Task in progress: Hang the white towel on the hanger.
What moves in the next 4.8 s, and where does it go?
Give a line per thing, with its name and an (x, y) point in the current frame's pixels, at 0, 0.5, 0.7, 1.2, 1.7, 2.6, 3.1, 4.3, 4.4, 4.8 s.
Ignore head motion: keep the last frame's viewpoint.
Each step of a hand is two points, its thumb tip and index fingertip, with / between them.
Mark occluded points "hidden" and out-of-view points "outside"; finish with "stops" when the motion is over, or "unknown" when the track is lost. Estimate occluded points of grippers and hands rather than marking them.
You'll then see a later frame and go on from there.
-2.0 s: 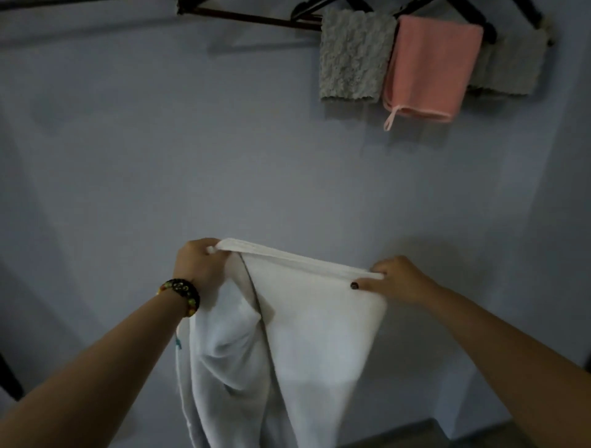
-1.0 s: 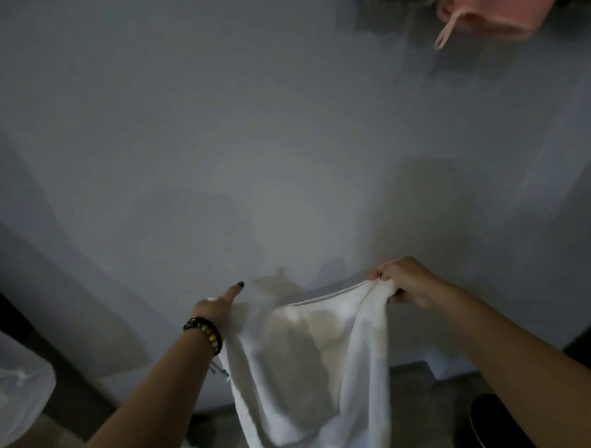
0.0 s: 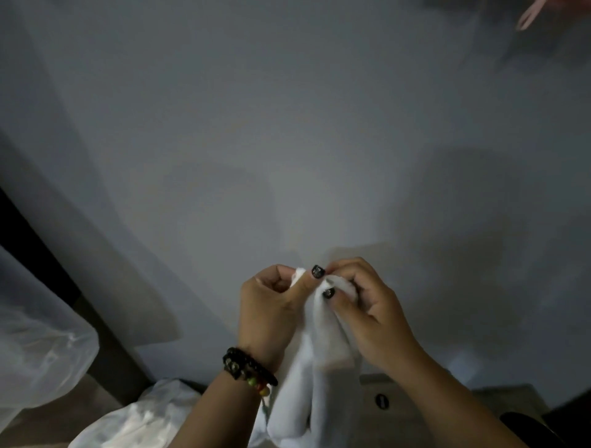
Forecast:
white towel: (312, 374) (329, 372) (334, 368) (311, 354) (290, 302) (403, 293) (388, 298) (363, 293) (367, 290) (355, 288)
left hand: (318, 271)/(310, 288) (318, 279)/(323, 274) (324, 277)/(331, 278) (300, 254)/(308, 257) (255, 175)/(279, 160) (299, 244)/(303, 245) (298, 192)/(297, 192) (254, 196)/(256, 186) (252, 195)/(257, 184) (260, 167)/(274, 154)
right hand: (327, 287)/(324, 289) (331, 290)/(342, 294) (331, 285)/(352, 292) (322, 299)/(341, 293) (342, 315)/(352, 308) (429, 198)/(449, 167) (453, 210)/(508, 195) (422, 187)/(466, 185) (421, 189)/(466, 190) (451, 191)/(459, 157)

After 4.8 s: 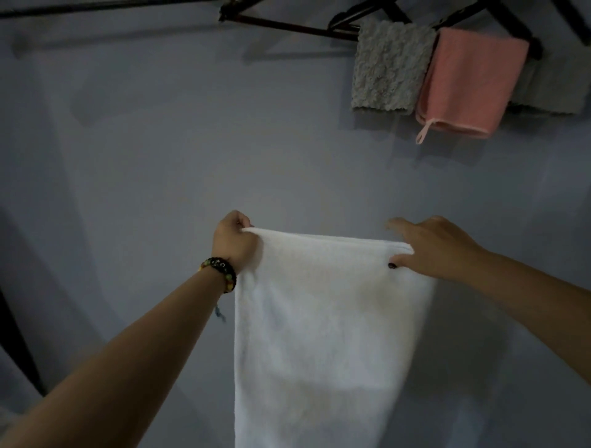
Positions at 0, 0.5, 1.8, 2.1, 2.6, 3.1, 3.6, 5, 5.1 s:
white towel: (319, 342) (314, 319) (298, 230) (277, 173) (266, 120) (242, 106) (203, 120) outside outside
black wooden hanger: (303, 22) (303, 22) (303, 22) (303, 22) outside outside outside (424, 334) (432, 387)
left hand: (237, 240)/(248, 229) (301, 245)/(283, 228) (264, 84)/(258, 95) (236, 18)/(229, 31) outside outside outside (209, 258)/(210, 272) (218, 283)/(220, 299)
right hand: (385, 255)/(388, 229) (398, 208)/(396, 211) (411, 172)/(412, 161) (385, 100)/(384, 92) outside outside outside (393, 356)/(411, 348) (393, 392)/(412, 378)

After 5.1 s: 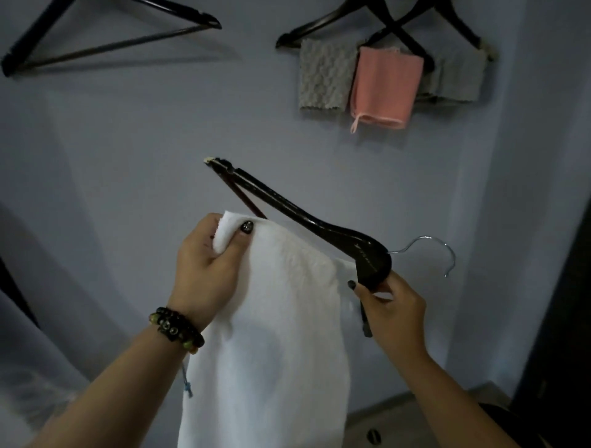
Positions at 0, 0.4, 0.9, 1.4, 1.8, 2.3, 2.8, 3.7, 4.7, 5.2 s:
white towel: (272, 346) (317, 357) (349, 413) (324, 439) (302, 441) (298, 412) (316, 412) (338, 429) (374, 423) outside
black wooden hanger: (354, 248) (380, 286) (370, 330) (356, 397) (330, 427) outside outside outside outside (320, 376)
left hand: (244, 223)/(247, 231) (268, 246)/(273, 262) (238, 293)/(256, 288) (268, 313)/(271, 310) (244, 332)/(244, 328) (200, 395)/(196, 385) (251, 440)/(201, 398) outside (295, 433)/(278, 432) (324, 358)/(312, 347)
right hand: (351, 287)/(360, 276) (372, 325)/(372, 309) (366, 353)/(362, 350) (348, 338)/(336, 302) (321, 379)/(341, 369) (313, 344)/(341, 346) (316, 338)/(327, 337) (315, 339)/(336, 350) (419, 328)/(443, 350) outside

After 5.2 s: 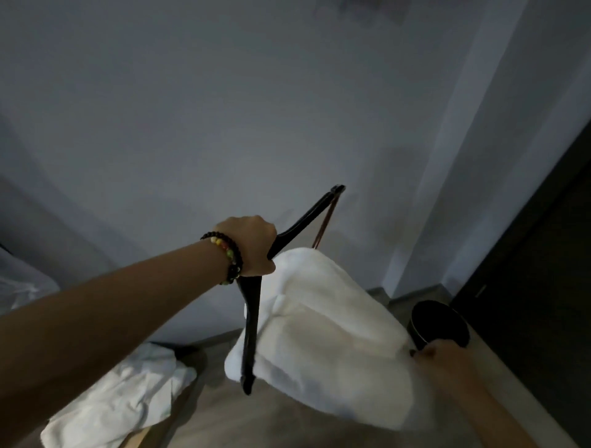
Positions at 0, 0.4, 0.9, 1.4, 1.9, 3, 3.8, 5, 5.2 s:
white towel: (319, 337) (273, 342) (276, 366) (229, 334) (256, 347) (268, 339) (240, 344) (231, 296) (239, 292)
black wooden hanger: (256, 275) (249, 260) (189, 304) (187, 264) (181, 270) (182, 295) (192, 287) (196, 149) (233, 137)
left hand: (269, 259)/(258, 249) (270, 245)/(264, 233) (222, 273)/(242, 232) (212, 250)/(237, 227) (205, 256)/(217, 238) (209, 270)/(253, 236) (217, 273)/(221, 257) (144, 223)/(156, 222) (145, 204)/(153, 224)
right hand: (415, 348)/(424, 362) (307, 277)/(312, 270) (280, 235)/(292, 246) (303, 255)/(307, 247) (314, 256)/(310, 268) (318, 249)/(318, 266) (301, 249)/(302, 221) (252, 183)/(282, 192) (276, 178)/(293, 199)

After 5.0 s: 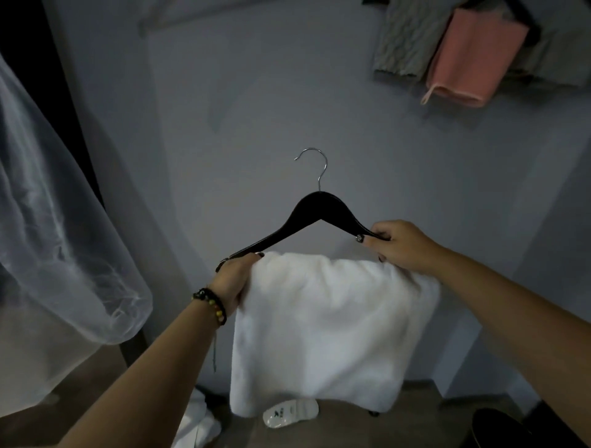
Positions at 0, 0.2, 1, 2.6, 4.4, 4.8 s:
white towel: (323, 333) (332, 330) (313, 230) (382, 157) hidden hidden
black wooden hanger: (319, 208) (348, 204) (322, 88) outside hidden hidden
left hand: (264, 256)/(269, 258) (267, 242)/(268, 258) (266, 249)/(267, 277) (348, 187)/(335, 218) unknown
right hand: (358, 239)/(380, 251) (378, 238)/(390, 258) (348, 121)/(358, 140) (449, 34)/(456, 50) unknown

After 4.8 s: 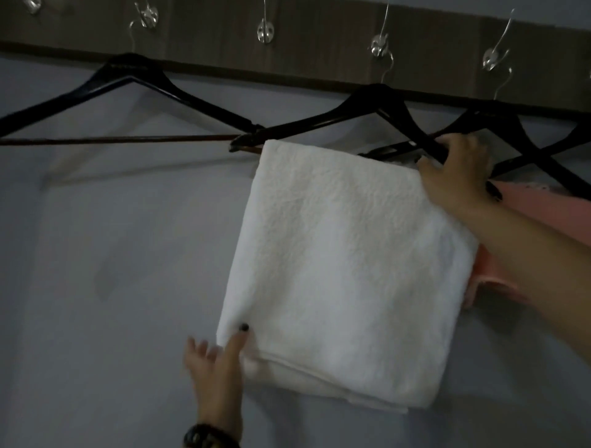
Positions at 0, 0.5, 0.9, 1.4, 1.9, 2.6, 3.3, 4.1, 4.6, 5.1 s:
white towel: hidden (347, 277) (364, 277) (361, 287) (352, 285) (356, 289) (366, 280) (366, 280) (366, 280) hidden

